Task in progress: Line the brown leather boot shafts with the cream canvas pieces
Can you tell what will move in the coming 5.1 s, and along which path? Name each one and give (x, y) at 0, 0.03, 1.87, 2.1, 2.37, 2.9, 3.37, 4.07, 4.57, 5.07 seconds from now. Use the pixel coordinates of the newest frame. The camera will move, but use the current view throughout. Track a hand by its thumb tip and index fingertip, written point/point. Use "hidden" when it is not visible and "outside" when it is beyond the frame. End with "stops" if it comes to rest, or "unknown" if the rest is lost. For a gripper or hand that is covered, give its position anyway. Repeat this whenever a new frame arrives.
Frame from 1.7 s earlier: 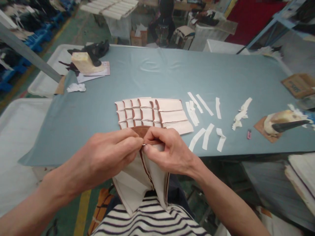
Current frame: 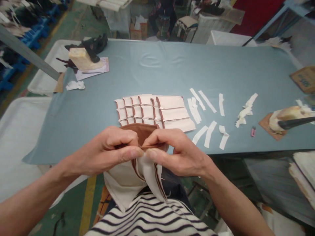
brown leather boot shaft with cream canvas lining: (138, 168) (138, 167) (148, 152) (149, 150) (148, 150) (148, 156) (145, 155) (146, 155) (142, 154) (143, 157)
left hand: (147, 148)/(123, 160) (147, 147)/(124, 159) (138, 127)/(140, 137) (139, 124)/(139, 134) (140, 126)/(139, 135) (145, 140)/(137, 147) (139, 134)/(140, 141) (135, 136)/(142, 141) (141, 138)/(135, 145) (143, 141)/(130, 148)
right hand: (145, 152)/(145, 156) (145, 151)/(146, 156) (151, 131)/(150, 136) (148, 128)/(151, 135) (146, 128)/(153, 136) (143, 141)/(153, 145) (153, 132)/(149, 139) (150, 138)/(150, 139) (151, 139)/(148, 144) (141, 141)/(147, 143)

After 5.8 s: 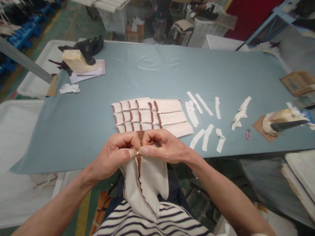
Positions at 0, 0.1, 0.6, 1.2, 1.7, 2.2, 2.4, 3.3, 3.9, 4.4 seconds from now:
brown leather boot shaft with cream canvas lining: (144, 176) (144, 176) (140, 170) (151, 182) (149, 185) (144, 182) (147, 181) (144, 173) (138, 167) (135, 161)
left hand: (135, 150)/(131, 157) (136, 152)/(131, 158) (113, 140)/(109, 151) (142, 150)/(143, 156) (144, 151)/(139, 167) (146, 150)/(143, 163) (149, 151)/(141, 164) (134, 147)/(138, 152) (128, 147)/(140, 146) (128, 136)/(125, 150)
right hand: (137, 153)/(149, 151) (137, 152)/(150, 151) (158, 147)/(168, 149) (149, 155)/(160, 158) (146, 161)/(157, 155) (143, 156)/(155, 157) (145, 155)/(156, 157) (147, 146)/(147, 151) (142, 140)/(142, 147) (141, 142)/(142, 149)

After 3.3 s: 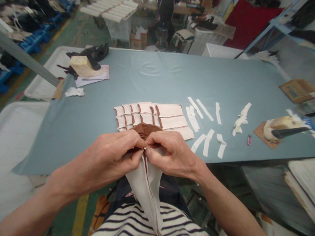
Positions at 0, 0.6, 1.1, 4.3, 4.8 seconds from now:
brown leather boot shaft with cream canvas lining: (146, 176) (140, 170) (138, 164) hidden (144, 145)
white fabric strip: (198, 142) (198, 142) (198, 142) (198, 136) (165, 136)
left hand: (136, 150)/(140, 155) (130, 150)/(141, 150) (131, 140)/(128, 153) unknown
right hand: (149, 150)/(149, 155) (144, 144)/(144, 150) (144, 146)/(145, 152) (203, 136)/(199, 140) (169, 135)/(167, 139)

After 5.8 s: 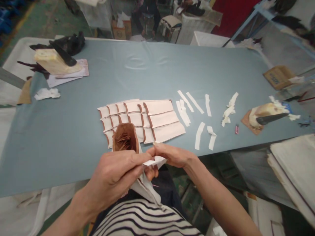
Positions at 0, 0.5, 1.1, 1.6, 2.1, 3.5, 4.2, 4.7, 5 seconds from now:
brown leather boot shaft with cream canvas lining: (135, 167) (127, 154) (117, 160) (116, 152) (115, 151) (115, 160) (110, 167) (99, 171) (97, 171)
white fabric strip: (155, 162) (147, 169) (141, 176) hidden hidden hidden (140, 177) (122, 168) (119, 166)
left hand: (140, 162)/(155, 161) (134, 165)/(141, 161) (122, 171)/(115, 167) (112, 140)/(110, 148) (111, 155)/(113, 160) (111, 158)/(109, 172) (116, 158)/(118, 171) (107, 161)/(108, 176) (107, 159)/(110, 172)
right hand: (153, 142)/(149, 170) (148, 169)/(152, 170) (137, 172)/(140, 177) (132, 161)/(131, 168) (130, 166)/(130, 172) (130, 172)/(130, 179) (137, 174)/(137, 184) (118, 163)/(120, 174) (116, 160)/(117, 171)

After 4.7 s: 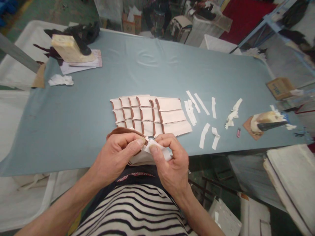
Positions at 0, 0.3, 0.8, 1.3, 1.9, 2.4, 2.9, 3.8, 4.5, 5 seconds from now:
brown leather boot shaft with cream canvas lining: (137, 149) (134, 150) (136, 145) (137, 142) (136, 138) (136, 139) (132, 140) (145, 158) (151, 168) (151, 164)
white fabric strip: (157, 149) (154, 147) (155, 143) (154, 139) (151, 137) (149, 147) (149, 157) (148, 168) (148, 176) (153, 174)
left hand: (145, 141)/(141, 156) (143, 141)/(141, 153) (143, 136)/(143, 147) (142, 132)/(142, 144) (147, 138)/(145, 142) (141, 142)/(146, 145) (143, 147)/(147, 152) (140, 148)/(143, 156) (136, 155)/(150, 158) (140, 152)/(147, 154)
right hand: (153, 144)/(156, 154) (151, 142)/(153, 151) (152, 136)/(153, 147) (150, 134)/(155, 144) (148, 134)/(153, 142) (148, 139)/(149, 149) (145, 140)/(145, 142) (145, 147)/(158, 153) (155, 157)/(156, 161) (158, 156)/(156, 161)

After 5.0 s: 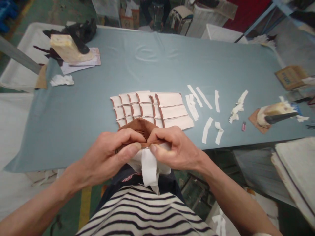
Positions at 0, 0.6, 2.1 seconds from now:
brown leather boot shaft with cream canvas lining: (147, 157) (143, 153) (132, 164)
white fabric strip: (149, 167) (137, 165) (131, 172)
left hand: (136, 146)/(143, 148) (141, 140)/(126, 153) (117, 150)/(99, 170)
right hand: (153, 149)/(152, 154) (144, 145)/(145, 151) (148, 149)/(143, 139)

